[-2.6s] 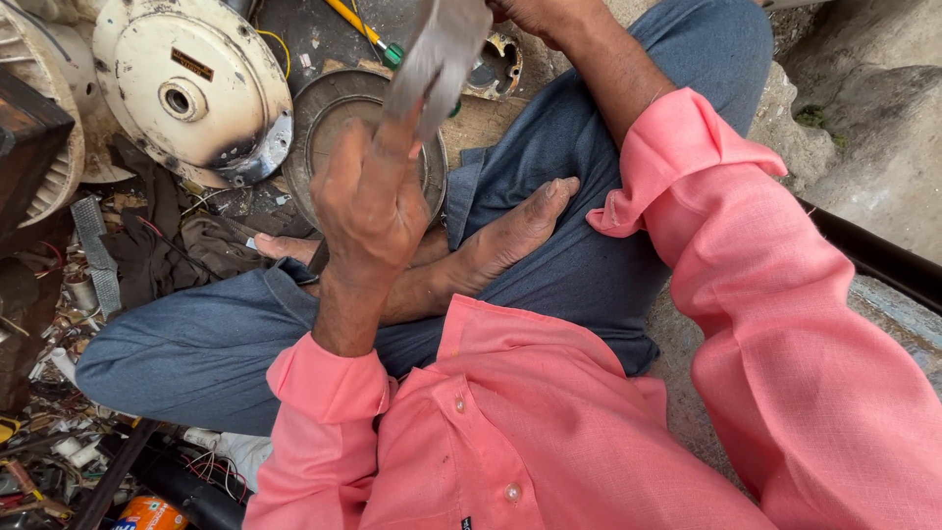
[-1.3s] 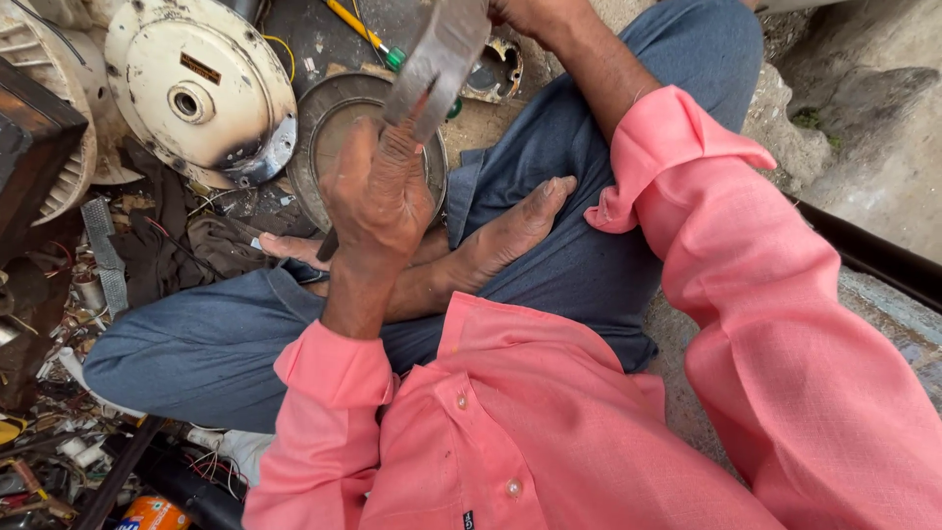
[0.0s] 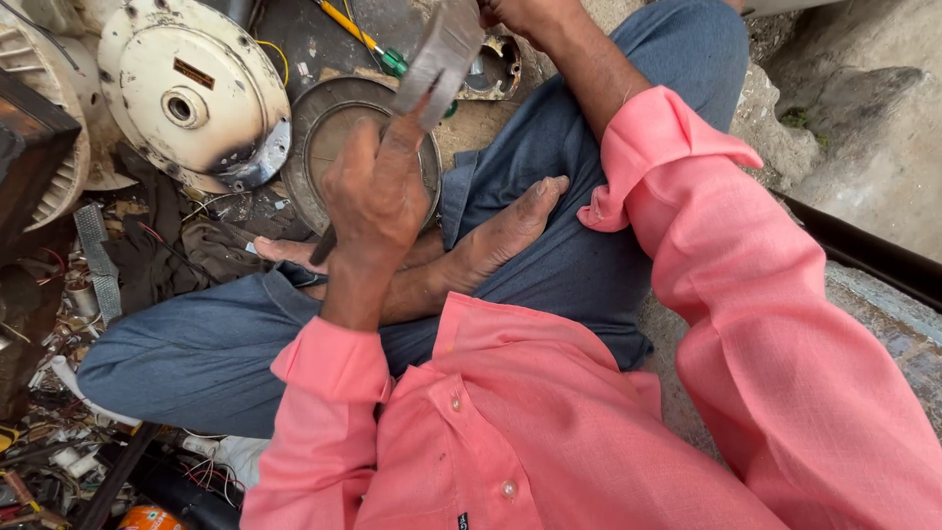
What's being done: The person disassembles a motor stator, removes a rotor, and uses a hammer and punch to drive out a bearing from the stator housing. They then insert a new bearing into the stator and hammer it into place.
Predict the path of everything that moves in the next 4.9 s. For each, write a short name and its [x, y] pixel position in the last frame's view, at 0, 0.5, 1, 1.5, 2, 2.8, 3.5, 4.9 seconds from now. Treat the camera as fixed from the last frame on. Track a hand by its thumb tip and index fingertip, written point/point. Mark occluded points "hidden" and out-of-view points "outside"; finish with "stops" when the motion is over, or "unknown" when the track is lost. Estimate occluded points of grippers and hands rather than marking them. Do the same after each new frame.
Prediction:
claw hammer with rebar handle: [395, 144] [390, 156] [361, 168] [367, 159] [366, 161] [380, 154] [382, 154] [388, 167]
left hand: [407, 138]/[420, 77] [408, 146]/[429, 81] [394, 149]/[376, 91] [405, 132]/[412, 68] [396, 147]/[390, 89] [413, 132]/[404, 70] [415, 150]/[408, 100] [417, 144]/[428, 80]

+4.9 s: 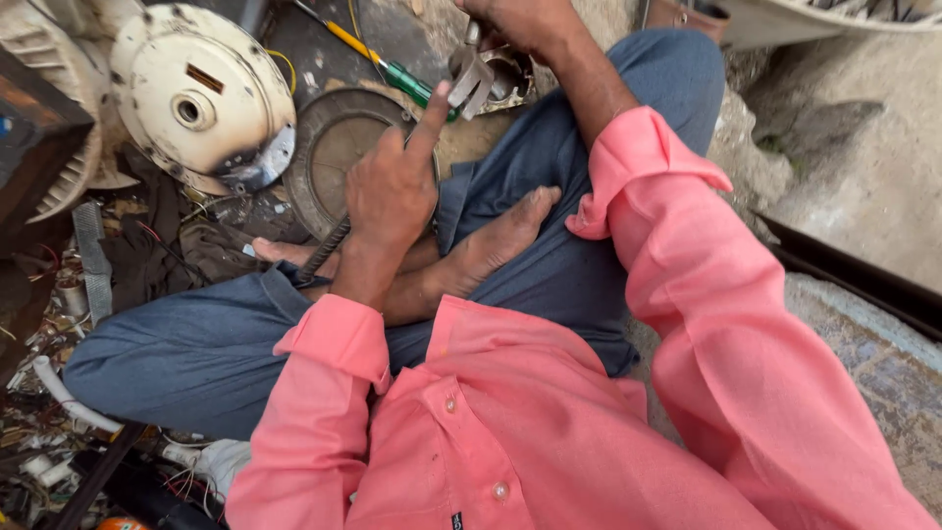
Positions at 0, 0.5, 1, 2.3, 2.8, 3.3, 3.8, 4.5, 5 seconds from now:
claw hammer with rebar handle: [395, 169] [378, 171] [407, 162] [392, 155] [402, 174] [348, 154] [394, 166] [346, 159] [365, 165]
left hand: [423, 149]/[436, 88] [410, 158]/[402, 99] [423, 145]/[430, 87] [413, 154]/[416, 106] [427, 148]/[444, 98] [378, 146]/[371, 85] [421, 145]/[430, 88] [380, 143]/[388, 79] [394, 148]/[391, 89]
right hand: outside/[469, 18] [461, 3]/[471, 17] outside/[471, 22] outside/[471, 18] [474, 9]/[485, 25] [472, 6]/[474, 18] [465, 20]/[465, 32] [480, 12]/[479, 27] [476, 20]/[477, 34]

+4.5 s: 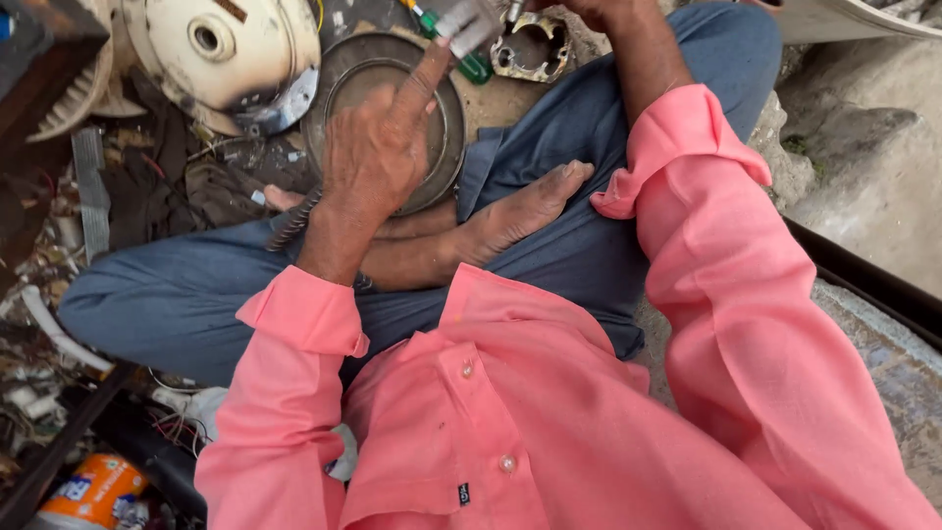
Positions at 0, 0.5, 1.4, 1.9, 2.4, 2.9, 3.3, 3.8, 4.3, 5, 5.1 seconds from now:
claw hammer with rebar handle: [383, 125] [402, 135] [399, 139] [420, 142] [441, 124] [440, 133] [406, 119] [405, 129] [430, 128] [409, 126] [446, 131]
steel shaft punch: [514, 12] [510, 27] [517, 24] [516, 24] [516, 18] [517, 13] [517, 9] outside [522, 2] outside outside
left hand: [418, 114]/[439, 47] [434, 121]/[444, 57] [427, 126]/[435, 65] [453, 126]/[457, 62] [473, 118]/[490, 57] [471, 123]/[492, 70] [440, 119]/[447, 65] [448, 112]/[462, 45] [474, 107]/[498, 43] [451, 120]/[462, 59] [469, 135]/[488, 90]
right hand: outside/[518, 12] [518, 5]/[516, 19] outside/[512, 10] outside/[518, 5] outside/[516, 3] outside/[515, 6] outside outside outside outside outside

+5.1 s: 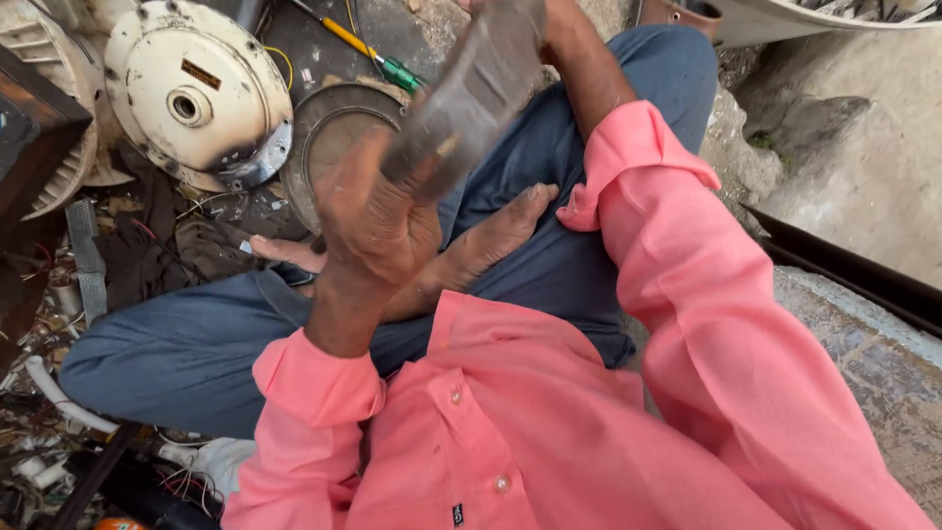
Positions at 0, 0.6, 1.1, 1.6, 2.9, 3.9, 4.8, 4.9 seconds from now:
claw hammer with rebar handle: [400, 169] [359, 164] [181, 400] [219, 344] [219, 344] [219, 344] [202, 365] [254, 365]
steel shaft punch: [476, 32] [469, 26] [464, 90] [312, 335] [381, 268] [322, 201] [335, 210] [355, 217]
left hand: [420, 171]/[426, 131] [405, 134]/[410, 74] [207, 356]/[182, 323] [262, 467]/[183, 459] [227, 406]/[210, 387] [274, 293]/[258, 284] [212, 368]/[160, 337] [263, 343]/[219, 320]
right hand: [463, 17]/[470, 28] [455, 2]/[468, 16] [472, 57]/[455, 26] [314, 312]/[270, 280] [376, 275]/[391, 199] [331, 205]/[296, 184] [332, 216]/[329, 212] [338, 215]/[333, 212]

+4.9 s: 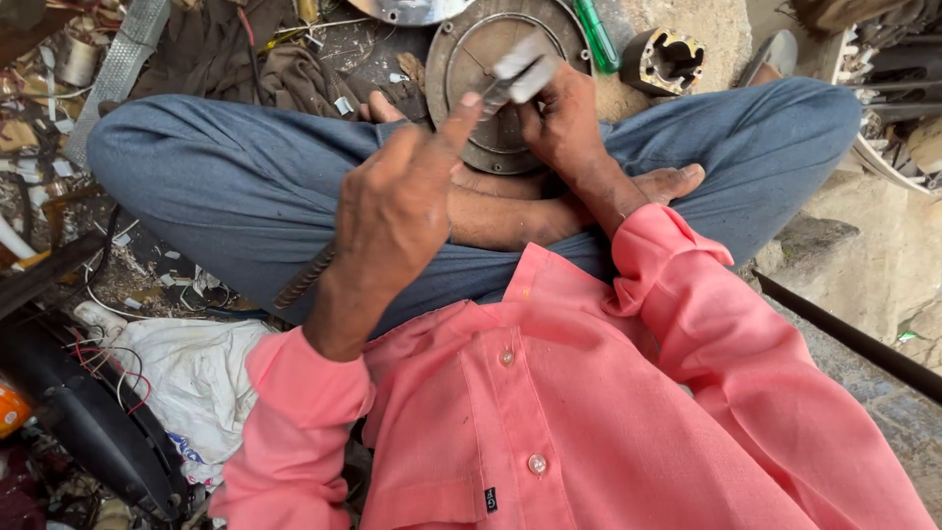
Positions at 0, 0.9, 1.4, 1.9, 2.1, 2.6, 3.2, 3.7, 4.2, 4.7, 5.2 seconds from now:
claw hammer with rebar handle: [415, 180] [397, 178] [254, 185] [269, 138] [269, 138] [266, 137] [435, 188] [417, 165] [324, 190] [237, 130] [267, 119]
steel shaft punch: [536, 100] [544, 88] [550, 79] [530, 96] [533, 86] [553, 85] [549, 70] [561, 68] [632, 52] [661, 92] [647, 96]
grey round motor cover: [509, 85] [509, 85] [508, 89] [498, 88] [494, 94] [518, 92] [524, 61] [518, 62] [528, 84] stops
small dark bearing: hidden hidden [502, 98] [491, 101] [489, 105] hidden hidden hidden [512, 99] [512, 99] [440, 91]
left hand: [445, 160]/[468, 98] [431, 162]/[477, 101] [329, 111]/[328, 75] [437, 109]/[411, 74] [438, 117]/[419, 84] [313, 87]/[302, 79] [459, 171]/[453, 96] [454, 165]/[454, 101] [388, 174]/[376, 102] [350, 101]/[338, 93] [523, 121]/[524, 85]
right hand: [516, 89]/[521, 81] [514, 90]/[516, 63] [543, 76]/[538, 68] [520, 85]/[520, 74] [525, 80]/[523, 65] [539, 76]/[535, 78] [601, 32]/[557, 78] [628, 26]/[576, 91] outside/[686, 60] [776, 8]/[726, 66] [748, 29]/[700, 73]

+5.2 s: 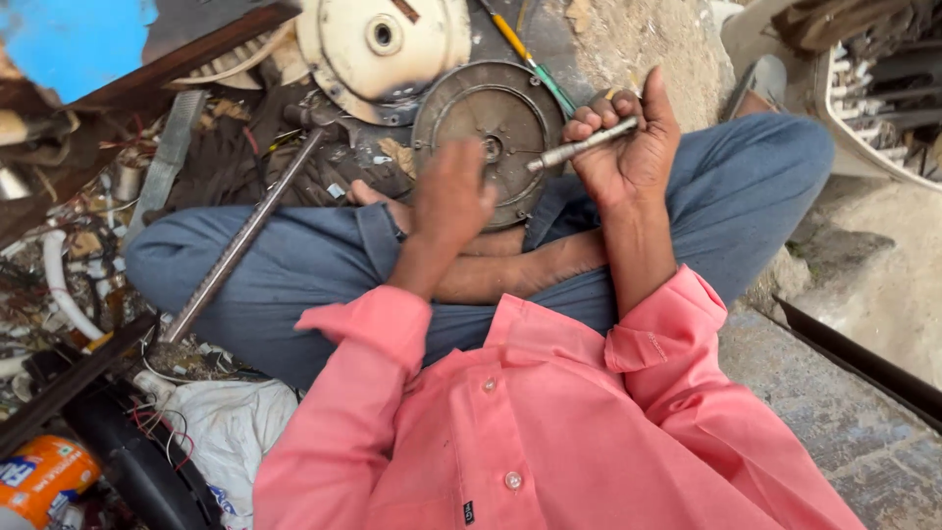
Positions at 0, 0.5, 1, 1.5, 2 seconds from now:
steel shaft punch: [586, 143] [543, 143] [545, 140] [492, 168] [498, 169]
small dark bearing: [397, 170] [329, 174] hidden hidden hidden
left hand: [482, 178]/[475, 149] [347, 181]/[332, 153] [430, 196]/[413, 145] [449, 187]/[449, 161] [456, 184]/[458, 160]
right hand: [663, 74]/[628, 118] [570, 110]/[558, 106] [577, 113]/[566, 103] [559, 136]/[524, 132] [533, 176]/[535, 142]

